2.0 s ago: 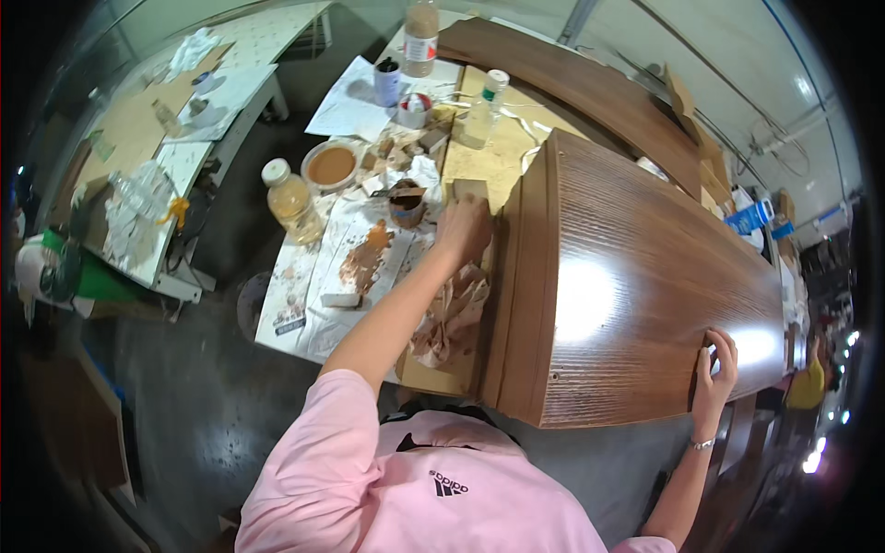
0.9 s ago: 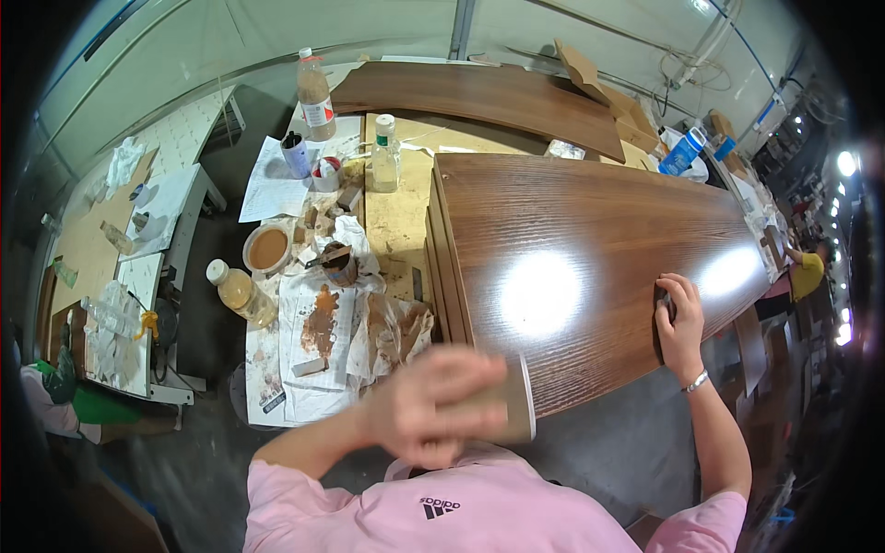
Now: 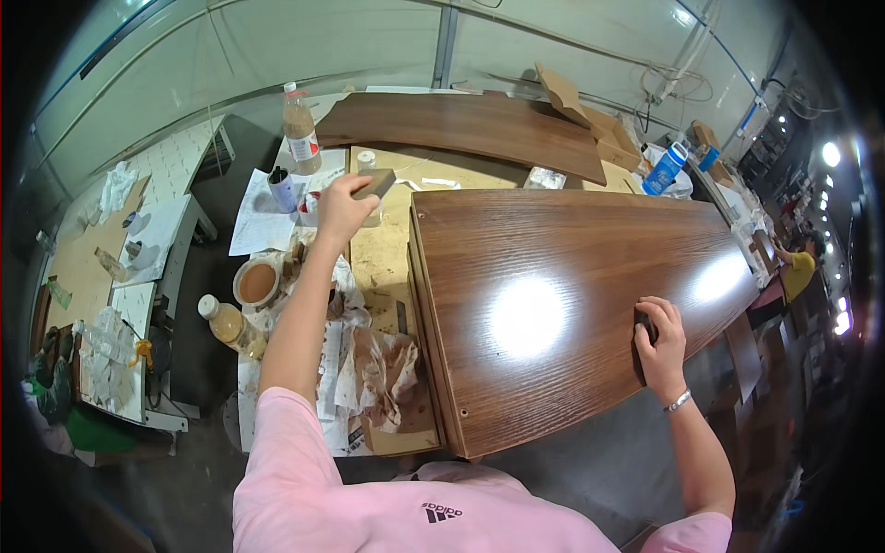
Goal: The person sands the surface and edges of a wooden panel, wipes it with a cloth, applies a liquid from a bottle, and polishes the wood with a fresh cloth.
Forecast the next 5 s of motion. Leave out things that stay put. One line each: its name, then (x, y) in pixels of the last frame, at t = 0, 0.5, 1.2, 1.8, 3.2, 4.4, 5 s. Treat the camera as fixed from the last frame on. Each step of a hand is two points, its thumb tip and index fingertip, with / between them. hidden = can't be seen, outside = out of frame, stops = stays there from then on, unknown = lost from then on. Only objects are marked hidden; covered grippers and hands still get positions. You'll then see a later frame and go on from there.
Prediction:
brown sanding sponge block: (373, 185) (517, 288) (615, 188) (680, 197) (727, 246) (755, 293) (692, 327)
left hand: (382, 203)/(379, 181) (510, 318)/(534, 278) (500, 358)/(511, 341) (513, 328)/(514, 310) (608, 278)/(604, 248) (610, 268)/(611, 241) (596, 275)/(605, 244)
right hand: (644, 327)/(644, 309) (535, 331)/(520, 239) (610, 194)/(618, 188) (682, 201)/(686, 193) (729, 245)/(731, 246) (755, 296)/(763, 290) (696, 343)/(709, 315)

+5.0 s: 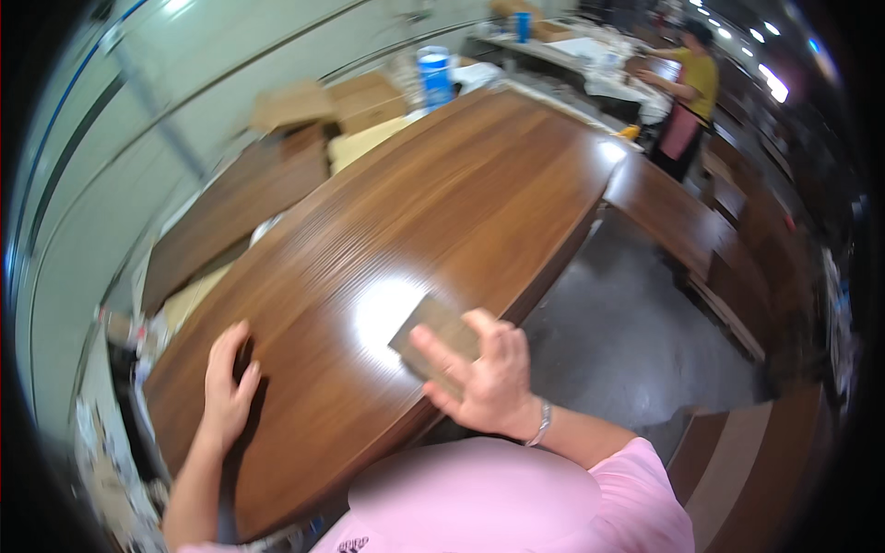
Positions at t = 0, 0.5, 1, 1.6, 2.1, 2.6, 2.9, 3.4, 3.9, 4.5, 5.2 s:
brown sanding sponge block: (436, 341) (216, 539) (199, 514) (205, 433) (209, 437) stops
stained white cloth: (209, 504) (209, 504) (209, 504) (209, 504) (176, 487) (201, 464) (211, 449) (209, 440) stops
small stained applicator pad: hidden (186, 544) hidden hidden hidden (218, 519) (224, 508) (175, 501) (146, 446) (142, 394) outside
left hand: (250, 374)/(242, 335) (176, 379)/(164, 358) (158, 492)/(146, 453) (210, 443)/(176, 427) (178, 498)/(163, 483) (217, 517)/(207, 510) (228, 514)/(222, 509) (192, 501)/(172, 495) (168, 450)/(155, 440) (155, 396)/(148, 386) outside
right hand: (427, 384)/(422, 335) outside/(202, 549) (204, 542)/(177, 507) (209, 511)/(189, 488) (188, 516)/(161, 490) (172, 456)/(120, 424) (216, 460)/(176, 435) (227, 470)/(202, 448) stops

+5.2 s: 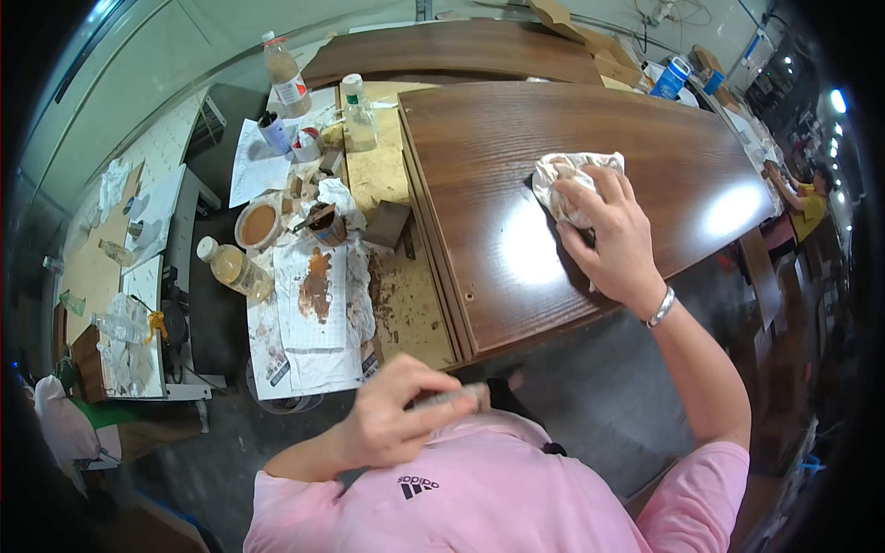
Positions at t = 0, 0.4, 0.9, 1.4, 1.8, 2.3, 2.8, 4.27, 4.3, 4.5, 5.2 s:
stained white cloth: (573, 185) (454, 277) (635, 202) (542, 160) (536, 165) (533, 166) (535, 166) (483, 246) (472, 250) (409, 289) (381, 259)
small stained applicator pad: (454, 401) (387, 355) (410, 275) (546, 213) (307, 230) (316, 302) (315, 301) (463, 72) (451, 73) (391, 85) (449, 90)
left hand: (451, 405)/(489, 398) (384, 379)/(384, 349) (382, 275)/(394, 238) (527, 197)/(530, 205) (302, 248)/(297, 230) (317, 310)/(320, 302) (318, 311)/(316, 305) (448, 271)/(457, 243) (422, 279)/(430, 253) (363, 319)/(365, 296) (337, 279)/(341, 266)
right hand: (571, 229)/(567, 193) (490, 347)/(452, 320) (620, 221)/(615, 185) (563, 222)/(542, 171) (554, 256)/(545, 209) (556, 249)/(545, 204) (556, 248)/(546, 205) (474, 74)/(475, 72) (454, 75)/(459, 77) (403, 89)/(409, 91) (456, 96)/(466, 97)

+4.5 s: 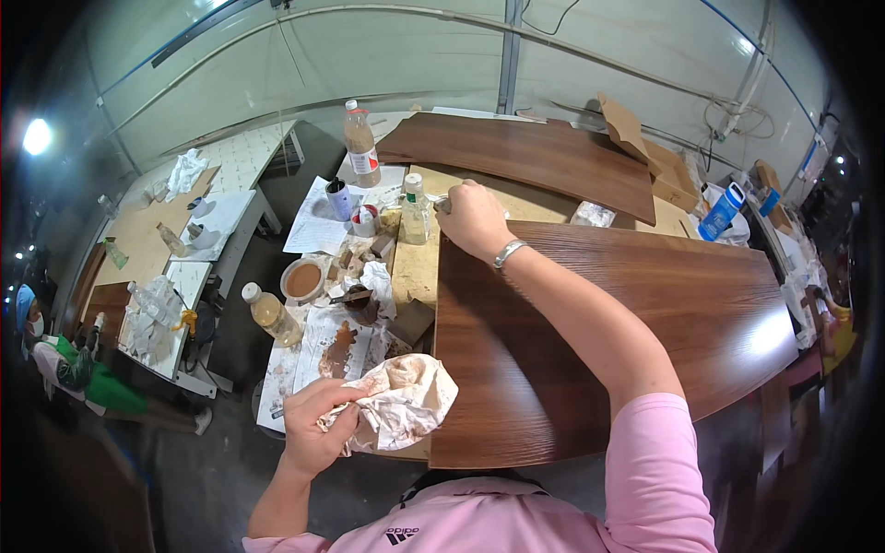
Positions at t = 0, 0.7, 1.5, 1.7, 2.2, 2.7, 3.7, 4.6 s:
stained white cloth: (397, 402) (387, 366) (416, 209) (452, 215) (484, 248) (612, 265) (616, 252) (599, 244)
small stained applicator pad: (441, 203) (494, 216) (587, 219) (542, 212) (657, 231) (707, 239) (747, 247) (776, 303)
left hand: (355, 411)/(361, 396) (348, 369)/(354, 361) (421, 188)/(420, 186) (451, 211)/(445, 199) (491, 283)/(487, 267) (622, 289)/(621, 273) (620, 271)/(624, 263) (601, 267)/(605, 259)
right hand: (450, 210)/(457, 211) (499, 224)/(509, 226) (589, 222)/(597, 227) (544, 213)/(553, 217) (663, 233)/(665, 236) (708, 241)/(711, 246) (748, 248)/(750, 251) (778, 308)/(776, 304)

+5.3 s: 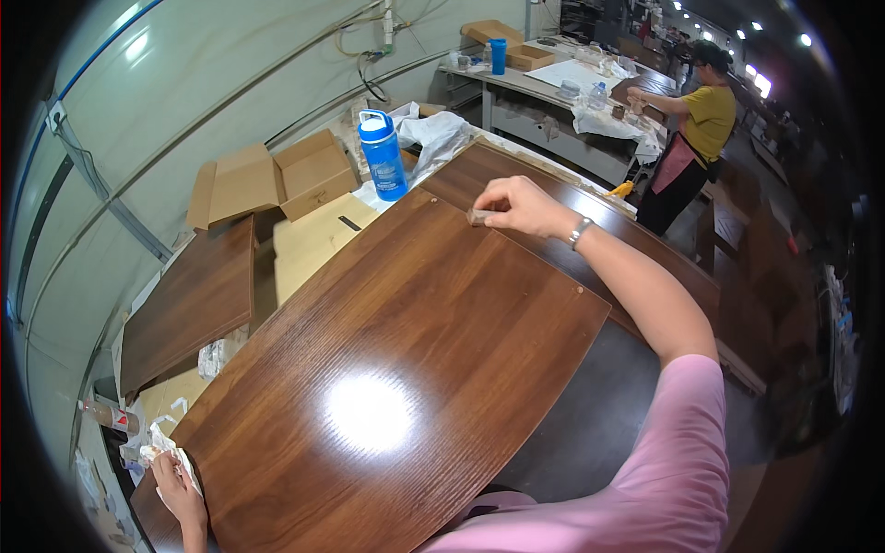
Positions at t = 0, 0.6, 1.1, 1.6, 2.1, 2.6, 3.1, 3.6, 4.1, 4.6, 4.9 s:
stained white cloth: (169, 459) (170, 461) (169, 459) (168, 459) (168, 457) (168, 454) (177, 451) (265, 428) (308, 383) (300, 380) (335, 352)
small stained applicator pad: (478, 217) (440, 172) (418, 177) (465, 208) (524, 235) (597, 280) (580, 278) (553, 268) (417, 196) (604, 288) (651, 312)
glossy curved wooden panel: (380, 387) (380, 387) (380, 387) (380, 387) (380, 387) (380, 387) (375, 376) (378, 381) (402, 368) (494, 333) (494, 333)
left hand: (180, 472)/(174, 465) (183, 473)/(176, 467) (184, 473)/(177, 467) (182, 472)/(176, 466) (176, 466)/(172, 460) (175, 464)/(170, 460) (183, 456)/(172, 439) (303, 446)/(275, 407) (348, 400)/(325, 366) (333, 393)/(317, 368) (366, 352)/(345, 322)
right hand: (489, 224)/(481, 214) (441, 171)/(441, 167) (427, 179)/(423, 180) (472, 212)/(464, 204) (533, 241)/(524, 231) (605, 286)/(595, 271) (588, 284)/(577, 274) (566, 271)/(551, 263) (424, 197)/(417, 192) (610, 293)/(601, 273) (657, 320)/(648, 300)

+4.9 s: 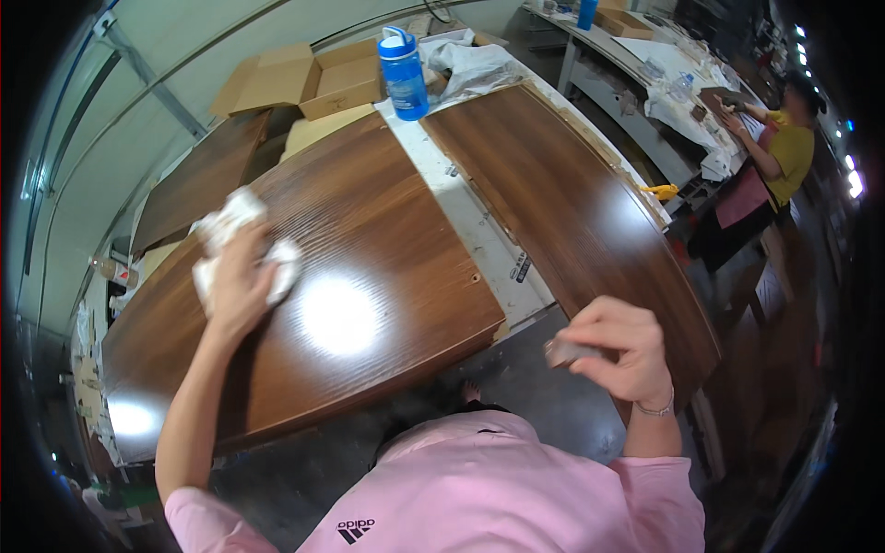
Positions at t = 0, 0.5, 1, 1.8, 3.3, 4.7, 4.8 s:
stained white cloth: (245, 252) (446, 223) (436, 382) (346, 249) (205, 486) (156, 454) (151, 445)
small stained applicator pad: (567, 353) (672, 332) (627, 318) (441, 291) (267, 360) (141, 421) (143, 420)
left hand: (272, 259)/(264, 227) (436, 249)/(430, 212) (406, 375)/(413, 359) (365, 311)/(379, 257) (206, 494)/(192, 480) (141, 442)/(144, 440) (136, 432)/(142, 433)
right hand: (572, 366)/(569, 335) (669, 339)/(679, 311) (627, 325)/(636, 294) (442, 300)/(437, 262) (258, 359)/(254, 332) (135, 420)/(136, 408) (138, 419)/(138, 407)

